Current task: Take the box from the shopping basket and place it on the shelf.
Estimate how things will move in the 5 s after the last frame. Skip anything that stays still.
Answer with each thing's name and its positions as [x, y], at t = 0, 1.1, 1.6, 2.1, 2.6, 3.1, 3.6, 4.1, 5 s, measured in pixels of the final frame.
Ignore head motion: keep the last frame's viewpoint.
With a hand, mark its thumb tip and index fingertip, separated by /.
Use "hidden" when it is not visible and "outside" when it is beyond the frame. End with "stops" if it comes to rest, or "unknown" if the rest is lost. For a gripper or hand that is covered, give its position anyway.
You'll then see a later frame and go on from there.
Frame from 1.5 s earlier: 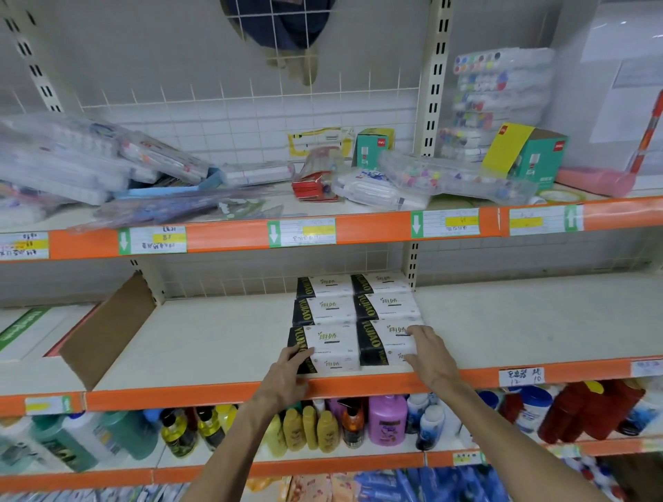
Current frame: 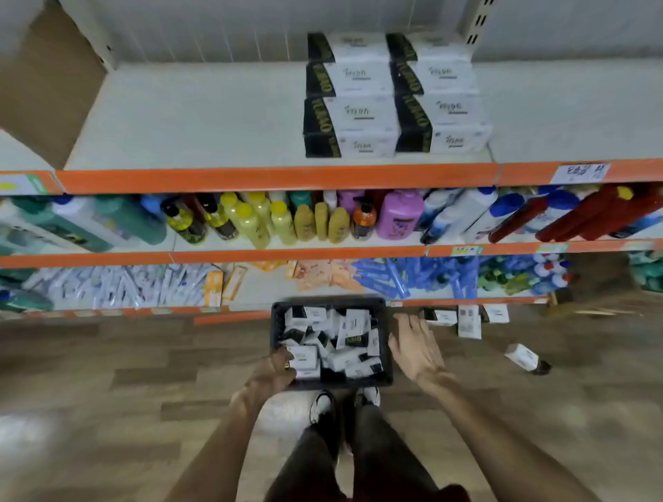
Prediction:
white and black tissue pack: [302, 357] [302, 352] [302, 353] [306, 348] [317, 298] [333, 230] [341, 111] [350, 59] [354, 65]
white and black tissue pack: [356, 327] [356, 327] [351, 324] [350, 324] [387, 288] [454, 251] [469, 109] [466, 51] [462, 47]
left hand: [289, 367]/[286, 355] [303, 366]/[299, 349] [292, 370]/[292, 344] [298, 368]/[291, 342] [309, 323]/[294, 292] [317, 268]/[294, 214] [325, 156]/[295, 98] [337, 102]/[303, 41] [311, 73]/[289, 71]
right hand: [393, 334]/[398, 316] [352, 359]/[354, 345] [357, 336]/[361, 319] [354, 332]/[361, 334] [388, 308]/[392, 312] [450, 269]/[447, 269] [465, 134]/[458, 148] [464, 72]/[461, 79] [476, 50]/[483, 12]

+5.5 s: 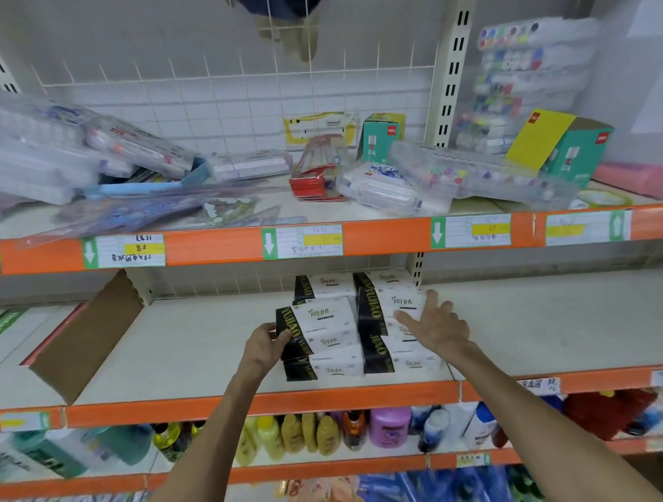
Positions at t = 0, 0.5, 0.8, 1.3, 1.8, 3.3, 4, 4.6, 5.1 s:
white and black tissue pack: [317, 326] [320, 306] [322, 279] stops
white and black tissue pack: [392, 311] [388, 300] [378, 276] [381, 270] stops
left hand: [287, 330]/[280, 327] [315, 325]/[303, 300] [316, 293]/[306, 271] [314, 299]/[304, 268] [269, 465]/[275, 429] outside outside outside outside
right hand: [396, 311]/[430, 295] [412, 306]/[404, 288] [400, 286]/[399, 277] [396, 284]/[394, 258] [368, 456]/[364, 428] outside outside outside outside

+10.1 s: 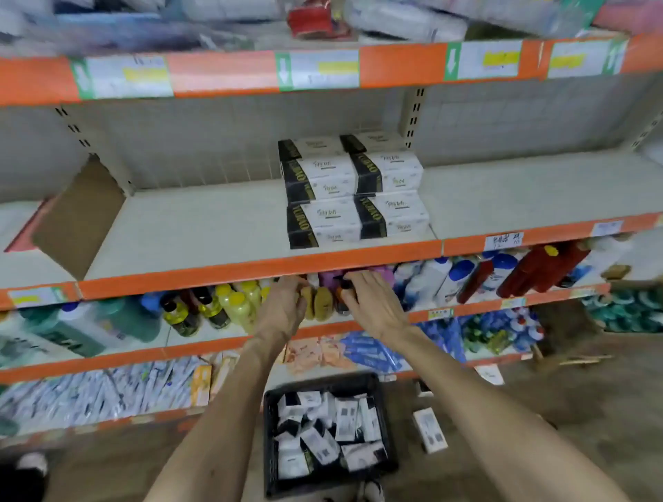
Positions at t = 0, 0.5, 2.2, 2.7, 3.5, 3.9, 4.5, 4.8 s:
white and black tissue pack: [320, 443] [320, 443] [319, 435] [317, 441] [318, 331] [309, 270] [317, 211] [314, 216]
white and black tissue pack: [364, 455] [364, 455] hidden [356, 451] [368, 331] [380, 254] [403, 194] [400, 187]
left hand: [301, 298]/[306, 285] [307, 415]/[308, 407] [332, 439]/[316, 446] [328, 437]/[313, 444] [334, 350]/[300, 343] [309, 281]/[296, 269] [322, 219]/[289, 195] [320, 219]/[289, 197]
right hand: [345, 291]/[348, 275] [367, 397]/[368, 386] unknown

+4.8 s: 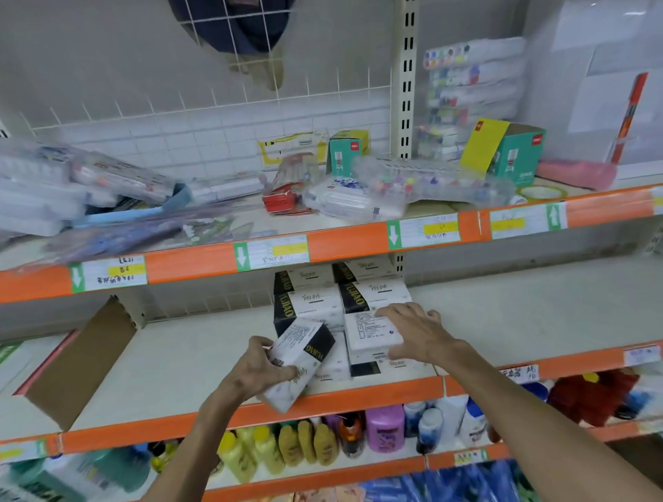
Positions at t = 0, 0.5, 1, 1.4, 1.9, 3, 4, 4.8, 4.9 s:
white and black tissue pack: [296, 362] [299, 359] [296, 353] [296, 355] [290, 358] [306, 351] [300, 344] [308, 340] [308, 339]
white and black tissue pack: [378, 333] [387, 338] [379, 326] [393, 331] [395, 338] [406, 350] [392, 338] [381, 328] [381, 329]
left hand: [298, 371]/[271, 344] [297, 367]/[287, 342] [274, 332]/[274, 348] [255, 343]/[268, 367] [275, 365]/[253, 367] [325, 356]/[330, 365] [289, 361]/[261, 347] [292, 356]/[270, 348] [293, 359]/[271, 349]
right hand: [388, 355]/[376, 309] [369, 368]/[356, 315] [366, 348]/[383, 310] [416, 323]/[412, 333] [417, 340]/[433, 342] [416, 337]/[436, 347] [381, 358]/[391, 320] [388, 340]/[387, 310] [391, 343]/[387, 310]

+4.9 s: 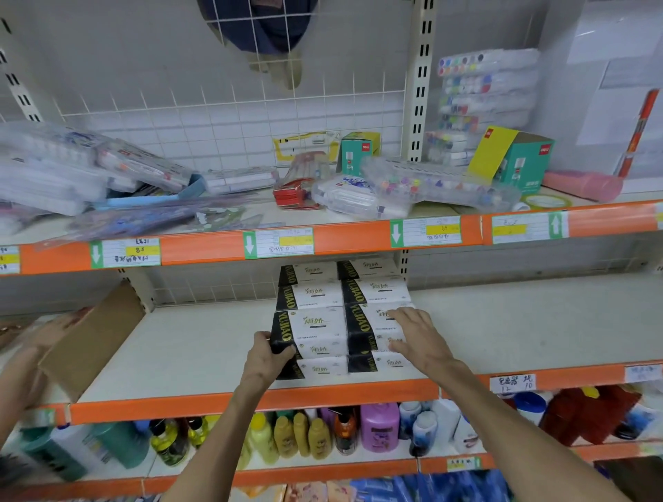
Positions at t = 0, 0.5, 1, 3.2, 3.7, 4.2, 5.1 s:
white and black tissue pack: hidden hidden outside hidden outside outside [272, 498]
white and black tissue pack: hidden hidden outside outside outside outside [390, 497]
left hand: [294, 348]/[273, 338] [267, 419]/[263, 402] [270, 487]/[263, 444] unknown
right hand: [390, 340]/[389, 308] [404, 379]/[411, 359] [340, 463]/[345, 427] outside outside outside [425, 480]/[453, 492]

